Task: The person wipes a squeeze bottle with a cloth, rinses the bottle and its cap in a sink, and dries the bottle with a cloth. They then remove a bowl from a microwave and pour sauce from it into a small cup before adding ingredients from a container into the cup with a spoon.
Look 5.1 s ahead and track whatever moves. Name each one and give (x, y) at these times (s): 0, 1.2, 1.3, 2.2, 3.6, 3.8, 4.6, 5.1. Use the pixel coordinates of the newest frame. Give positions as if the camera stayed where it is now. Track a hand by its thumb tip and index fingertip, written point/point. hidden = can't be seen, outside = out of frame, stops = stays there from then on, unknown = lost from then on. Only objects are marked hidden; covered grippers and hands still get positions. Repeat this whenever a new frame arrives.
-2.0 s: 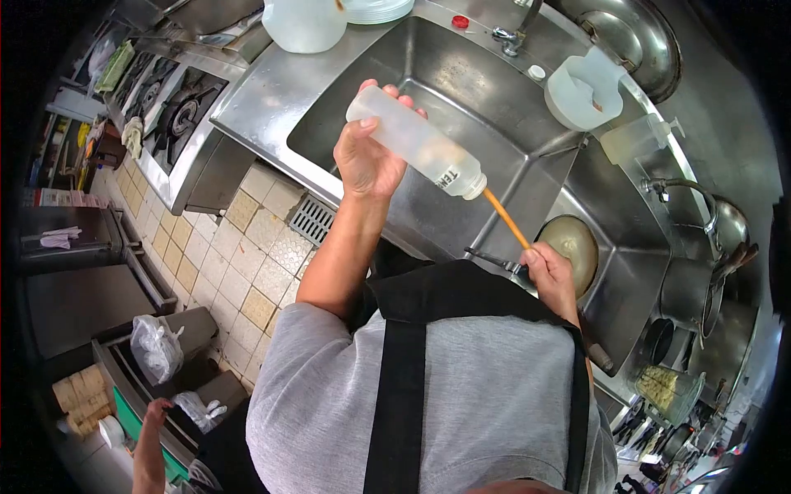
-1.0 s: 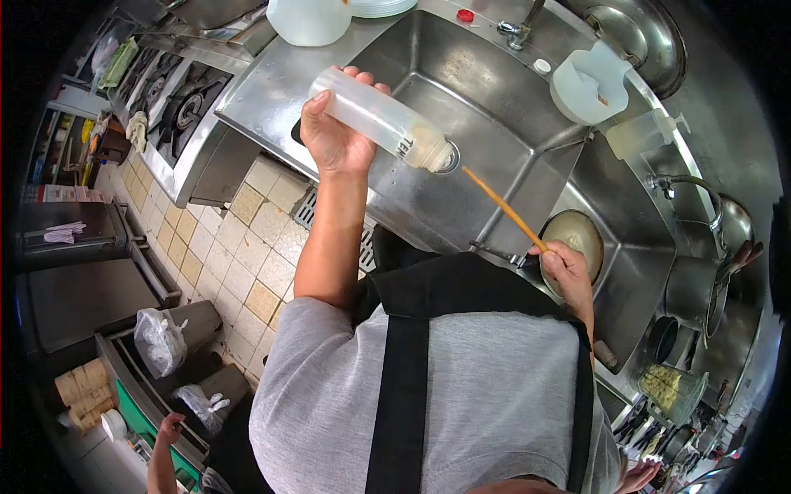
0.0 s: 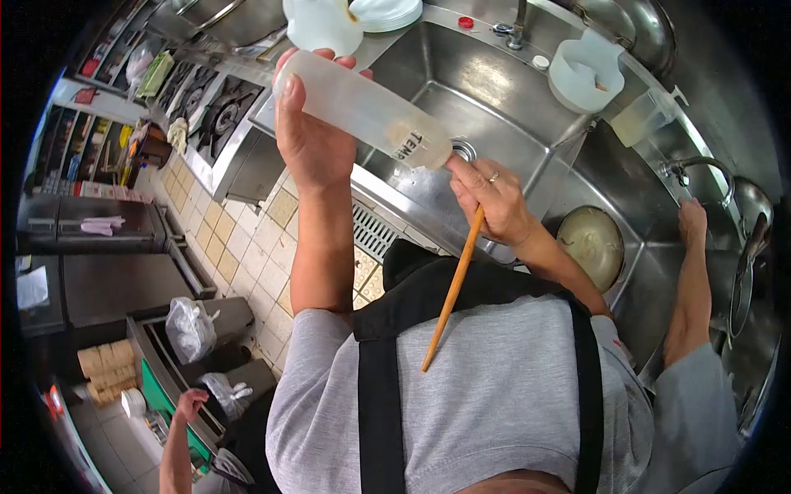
translucent squeeze bottle: (362, 110) (231, 293) (245, 335) (242, 208) (480, 71) (472, 74) (479, 63) (474, 97)
long wooden chopstick: (457, 282) (289, 219) (281, 228) (291, 136) (511, 44) (493, 48) (538, 131) (544, 139)
crumpled yellowish wiping cloth: (405, 138) (302, 232) (303, 223) hidden hidden hidden hidden hidden
left hand: (285, 81)/(308, 51) (206, 310)/(209, 305) (222, 348)/(226, 344) (230, 233)/(240, 223) (482, 42)/(491, 54) (478, 65)/(481, 65) (489, 63)/(481, 46) (478, 71)/(486, 84)
right hand: (455, 184)/(446, 155) (313, 221)/(310, 214) (300, 221)/(303, 213) (285, 182)/(290, 162) (475, 59)/(495, 64) (468, 71)/(484, 70) (515, 163)/(521, 153) (518, 166)/(519, 159)

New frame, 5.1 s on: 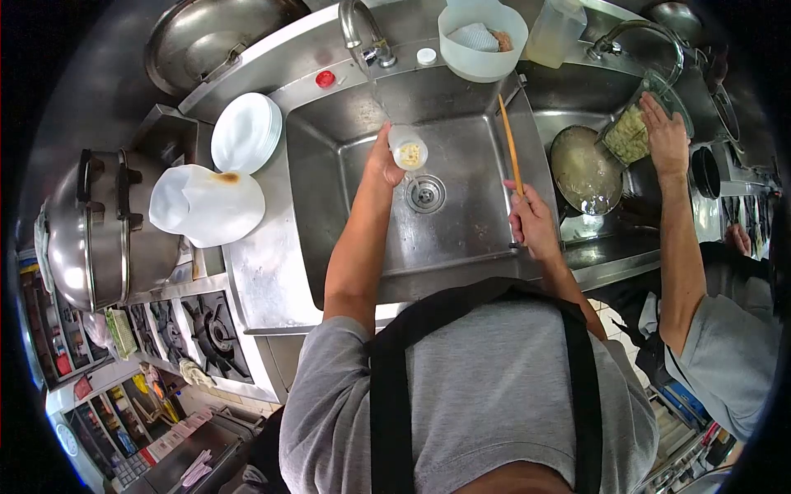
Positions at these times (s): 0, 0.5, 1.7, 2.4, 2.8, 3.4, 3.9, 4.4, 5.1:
translucent squeeze bottle: (407, 149) (407, 144) (407, 143) (404, 146) (395, 147) (389, 124) (416, 135) (501, 170) (552, 321)
left hand: (387, 122)/(403, 127) (402, 123)/(388, 115) (381, 115)/(373, 108) (386, 118)/(380, 120) (381, 124)/(373, 122) (397, 111)/(375, 99) (383, 106)/(396, 115) (364, 54)/(365, 51) (399, 141)/(388, 127)

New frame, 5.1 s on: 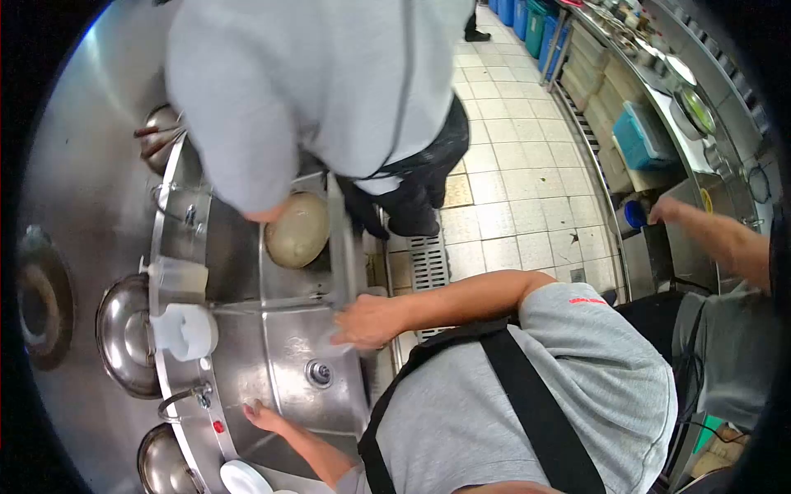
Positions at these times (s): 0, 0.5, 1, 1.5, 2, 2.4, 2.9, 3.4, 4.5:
translucent squeeze bottle: (346, 327) (556, 182) (544, 80) (532, 33) (523, 8) outside outside outside outside
left hand: (253, 400)/(246, 403) (506, 201)/(503, 191) (533, 99)/(529, 92) (529, 44)/(524, 40) (484, 9)/(478, 9) outside outside outside outside
right hand: (364, 346)/(334, 338) (568, 192)/(550, 175) (593, 160)/(593, 152) (585, 95)/(586, 93) (526, 9)/(524, 6) outside outside outside outside

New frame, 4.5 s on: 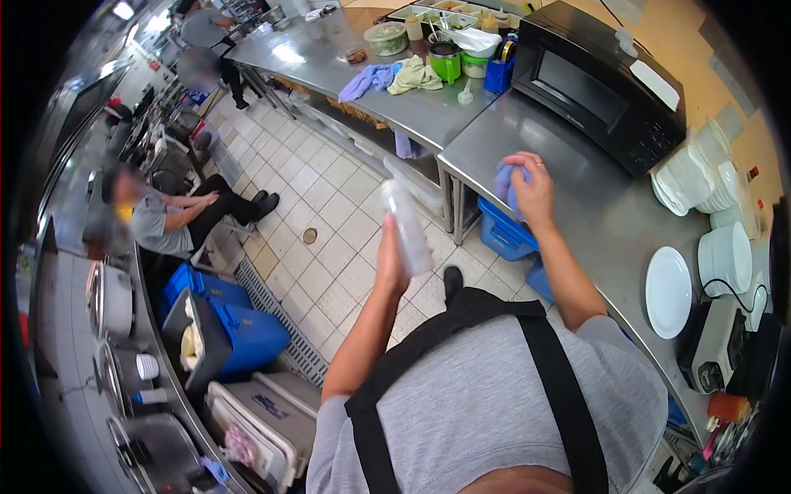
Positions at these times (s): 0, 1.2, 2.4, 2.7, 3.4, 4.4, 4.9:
translucent squeeze bottle: (405, 227) (371, 54) (401, 43) (412, 59) (396, 39) (405, 39) (409, 58)
blue cleaning cloth: (509, 185) (413, 76) (469, 100) stops
lavender and bright blue bunched cloth: (368, 82) (368, 82) (372, 63) (385, 63) stops
left hand: (386, 216)/(410, 216) (372, 57)/(382, 55) (362, 53)/(364, 50) (378, 61)/(382, 53) (386, 77)/(390, 58) stops
right hand: (515, 171)/(508, 162) (407, 53)/(413, 56) (409, 51)/(421, 39) (417, 69)/(428, 59) (406, 58)/(415, 36) (406, 64)/(421, 41) (413, 76)/(428, 56)

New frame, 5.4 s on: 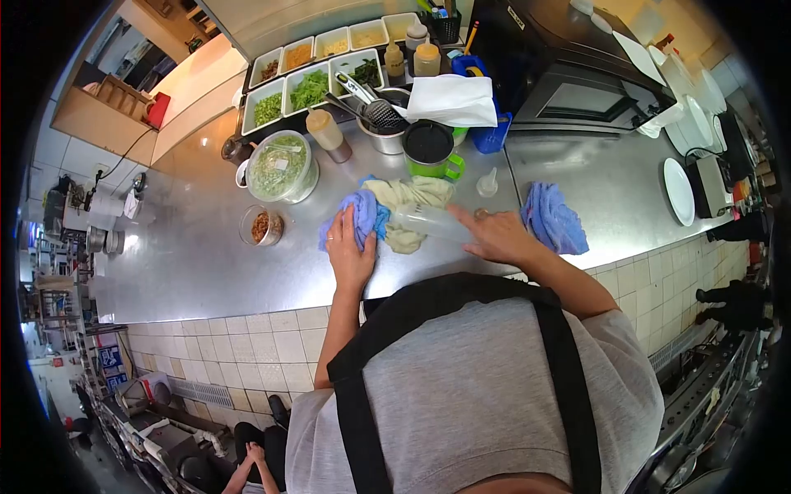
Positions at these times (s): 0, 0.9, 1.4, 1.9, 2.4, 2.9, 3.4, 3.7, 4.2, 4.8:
translucent squeeze bottle: (433, 222) (389, 164) (340, 148) stops
blue cleaning cloth: (554, 219) (554, 219) (544, 213) (605, 214) (640, 195) (646, 196) stops
black microwave door: (581, 100) (581, 100) (581, 100) (581, 100) (581, 100) (581, 100) (595, 104) (598, 152) (591, 166) (589, 164)
clear plastic microwave cover: hidden hidden hidden hidden hidden hidden hidden (646, 96) (607, 89) (652, 118)
left hand: (371, 238)/(350, 207) (378, 182)/(359, 146) (362, 167)/(337, 156) (359, 182)/(325, 161) (422, 184)/(398, 158) (635, 98)/(637, 70) (645, 116)/(645, 88) (656, 164)/(649, 134) (654, 178)/(644, 149) (662, 180)/(645, 148)
right hand: (460, 243)/(450, 199) (420, 206)/(415, 149) (540, 208)/(540, 188) (608, 212)/(608, 198) (641, 179)/(644, 171) (618, 132)/(626, 134) (619, 134)/(625, 132) (628, 139)/(623, 142) (587, 95)/(586, 97) (631, 126)/(622, 122)

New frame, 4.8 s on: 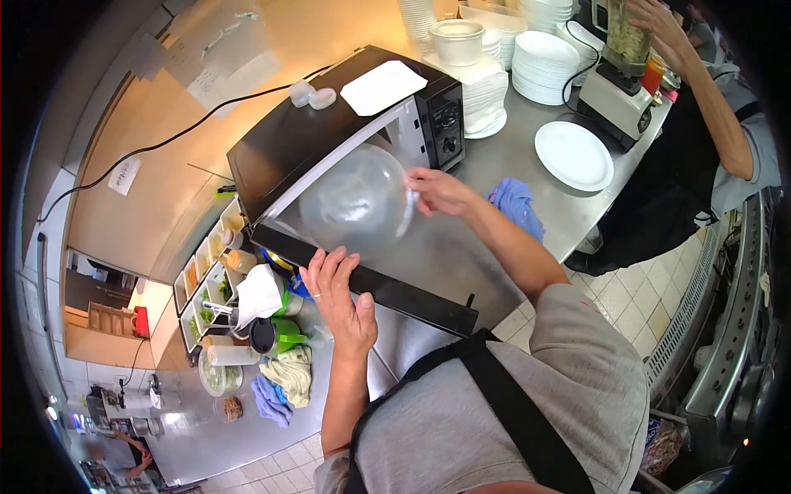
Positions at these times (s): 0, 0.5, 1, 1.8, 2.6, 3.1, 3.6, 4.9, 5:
black microwave door: (365, 282) (370, 268) (375, 230) (363, 249) (342, 276) (333, 259) (304, 256) (219, 386) (219, 386)
clear plastic microwave cover: (356, 200) (548, 51) outside (422, 27) hidden hidden hidden hidden hidden
white bowl of brown sauce: hidden (343, 178) (343, 178) (343, 178) (395, 197) (544, 206) (490, 299) (222, 409) (222, 409)
small clear cup of red-brown bits: (230, 409) (230, 409) (230, 409) (230, 409) (230, 409) (230, 409) (230, 409) (250, 414) (251, 414)
left hand: (370, 294)/(354, 258) (380, 271)/(360, 239) (392, 227)/(362, 203) (386, 259)/(367, 229) (374, 289)/(355, 253) (394, 246)/(359, 213) (358, 239)/(335, 205) (255, 427)/(225, 417) (257, 428)/(227, 417)
right hand: (409, 182)/(403, 183) (607, 54)/(605, 57) outside (380, 178)/(385, 178) (435, 181)/(431, 185) (586, 209)/(577, 203) (539, 284)/(531, 264) (223, 394)/(224, 377) (222, 394)/(224, 378)

